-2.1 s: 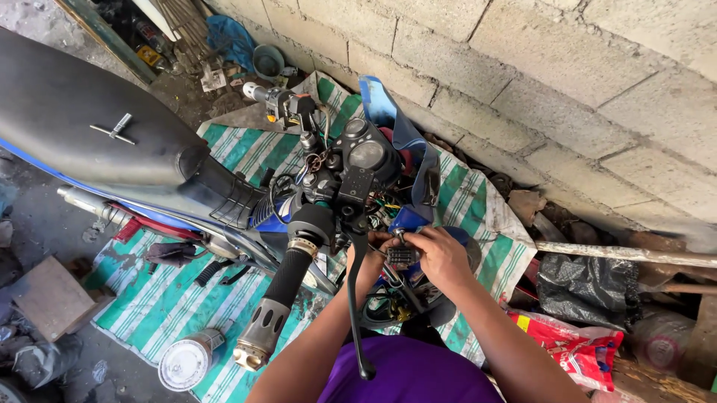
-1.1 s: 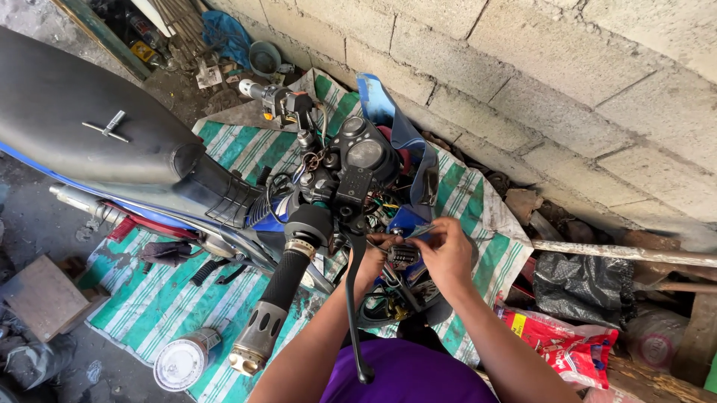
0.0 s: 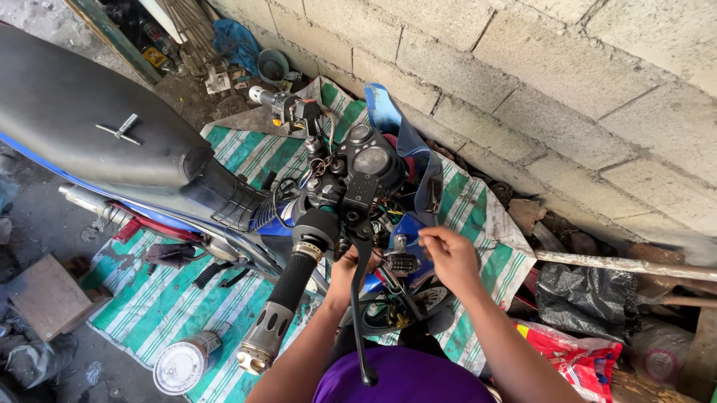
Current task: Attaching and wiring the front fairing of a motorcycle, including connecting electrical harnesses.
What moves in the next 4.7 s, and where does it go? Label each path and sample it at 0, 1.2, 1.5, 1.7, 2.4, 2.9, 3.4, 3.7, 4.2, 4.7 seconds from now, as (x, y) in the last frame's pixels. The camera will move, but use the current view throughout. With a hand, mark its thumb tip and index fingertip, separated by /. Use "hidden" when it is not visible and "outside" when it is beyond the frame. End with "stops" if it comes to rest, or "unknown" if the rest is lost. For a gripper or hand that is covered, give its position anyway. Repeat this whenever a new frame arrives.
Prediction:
small metal wrench: (414, 241) (415, 249) (405, 242) (404, 241) (405, 241) (413, 243) (419, 242) (419, 236) (377, 240) (411, 243)
left hand: (385, 253)/(381, 261) (402, 245)/(399, 250) (403, 241)/(400, 243) (399, 241)/(391, 236) (402, 240)/(399, 237) (402, 241)/(399, 238) (403, 241)/(402, 239) (404, 240)/(400, 236) (384, 250)/(382, 243) (386, 259)/(381, 264)
right hand: (428, 239)/(419, 234) (427, 252)/(418, 251) (419, 244)/(406, 241) (425, 246)/(407, 242) (428, 246)/(407, 243) (416, 245)/(415, 241) (418, 246)/(433, 240) (423, 235)/(434, 226) (384, 242)/(381, 243) (415, 244)/(414, 244)

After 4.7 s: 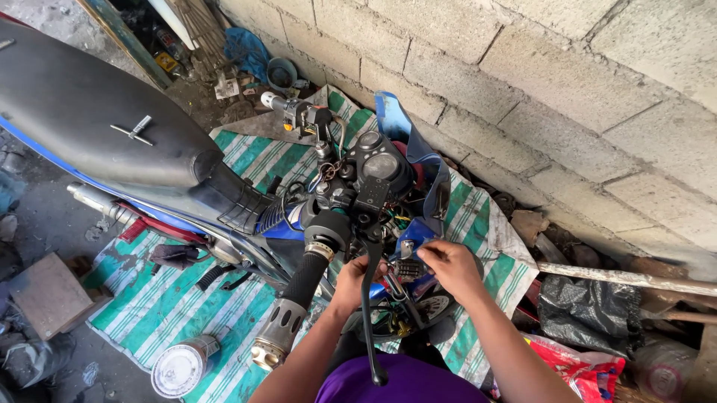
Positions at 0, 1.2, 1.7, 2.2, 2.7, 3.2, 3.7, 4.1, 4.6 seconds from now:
small metal wrench: (418, 251) (411, 248) (410, 248) (410, 247) (423, 251) (383, 244) (385, 244) (404, 259) (401, 258)
left hand: (392, 266)/(387, 271) (403, 248)/(400, 244) (407, 252)/(403, 245) (407, 252)/(403, 245) (410, 247)/(404, 244) (388, 251)/(380, 250) (372, 255)/(373, 254) (384, 271)/(386, 269) (388, 264)/(386, 269)
right hand: (421, 252)/(421, 251) (430, 252)/(414, 247) (432, 257)/(411, 249) (431, 257)/(412, 247) (419, 257)/(426, 254) (386, 244)/(385, 241) (391, 251)/(387, 248) (418, 252)/(416, 257) (410, 252)/(411, 262)

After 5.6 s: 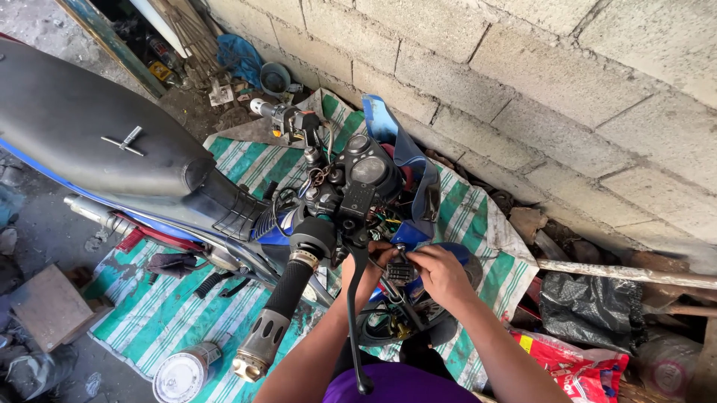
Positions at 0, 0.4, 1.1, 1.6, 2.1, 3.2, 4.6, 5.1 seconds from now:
small metal wrench: (406, 253) (405, 251) (416, 252) (389, 248) (390, 251) (409, 256) (417, 256) (418, 252)
left hand: (398, 249)/(391, 246) (398, 248)/(392, 247) (399, 250)/(394, 248) (380, 258)/(381, 250) (389, 254)/(385, 247) (370, 259)/(372, 268) (403, 257)/(399, 259) (400, 251)/(398, 249)
right hand: (421, 258)/(405, 253) (427, 259)/(407, 252) (412, 262)/(419, 260) (394, 252)/(393, 250) (398, 250)/(394, 249) (419, 257)/(413, 257) (429, 266)/(423, 258) (398, 249)/(405, 251)

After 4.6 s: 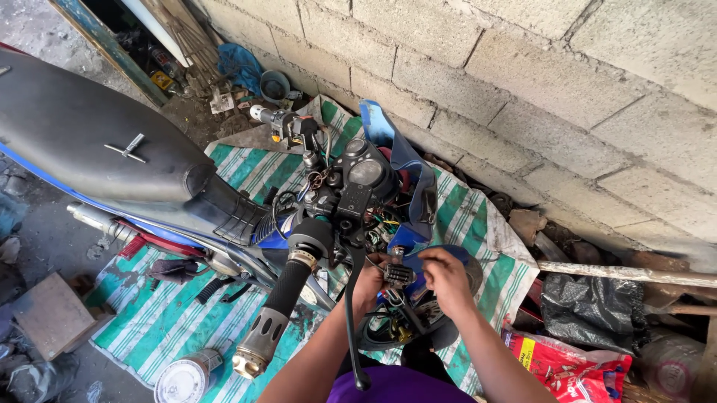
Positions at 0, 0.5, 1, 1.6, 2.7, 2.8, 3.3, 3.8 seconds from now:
small metal wrench: (413, 256) (414, 252) (404, 260) (403, 264) (412, 295) (411, 308) (386, 363) outside
black finned auxiliary light: (399, 274) (400, 272) (398, 280) (396, 282) (374, 270) hidden hidden hidden
left hand: (400, 258)/(397, 260) (396, 252)/(395, 250) (391, 259)/(394, 260) (392, 262)/(390, 262) (349, 265)/(349, 280) (337, 273)/(344, 279) (269, 379)/(267, 383) outside
right hand: (426, 267)/(419, 259) (395, 249)/(402, 252) (411, 267)/(411, 274) (403, 270)/(403, 275) (412, 298)/(415, 299) (411, 316)/(415, 313) (386, 371)/(390, 358) outside

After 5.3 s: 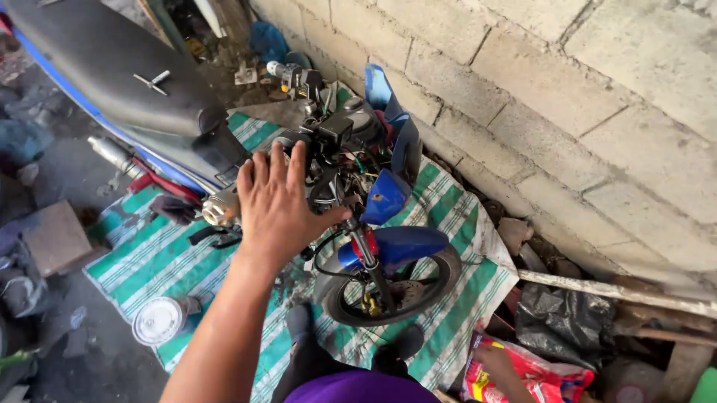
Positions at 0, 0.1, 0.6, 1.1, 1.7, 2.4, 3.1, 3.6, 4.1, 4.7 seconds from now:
motorcycle handlebar and front steering assembly with blue fairing: (358, 121) (358, 121) (333, 154) (299, 184) (290, 166) (295, 168) (300, 168) stops
small metal wrench: hidden hidden hidden hidden hidden hidden hidden hidden (425, 174) (409, 193)
left hand: (351, 212)/(297, 141) (345, 212)/(288, 139) (221, 166)/(205, 159) (189, 135)/(197, 134) (355, 199)/(293, 170) (360, 199)/(303, 171) (361, 201)/(305, 175) (362, 200)/(304, 175) (348, 231)/(314, 254) (415, 193)/(409, 191)
right hand: (472, 353)/(479, 359) (491, 358)/(502, 365) (459, 369)/(455, 372) (423, 390)/(421, 382) outside (474, 259)/(478, 262) (499, 247)/(509, 251) (501, 221)/(501, 224) (427, 175)/(420, 176) (399, 179)/(395, 177)

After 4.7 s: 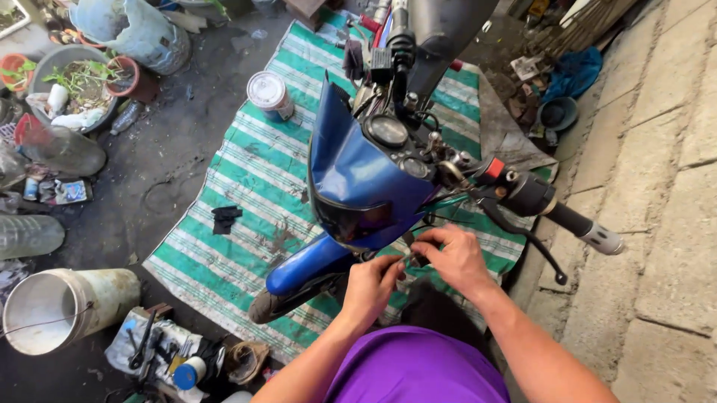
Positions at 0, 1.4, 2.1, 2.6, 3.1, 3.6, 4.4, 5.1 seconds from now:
small metal wrench: (402, 260) (403, 251) (399, 246) (405, 245) (404, 249) (402, 248) (406, 256) hidden
left hand: (403, 266)/(406, 260) (397, 254)/(398, 252) (395, 251)/(397, 249) (405, 246)/(400, 251) (405, 253)/(400, 257) (396, 250)/(399, 253) (402, 257)/(402, 262) (419, 246)/(410, 253)

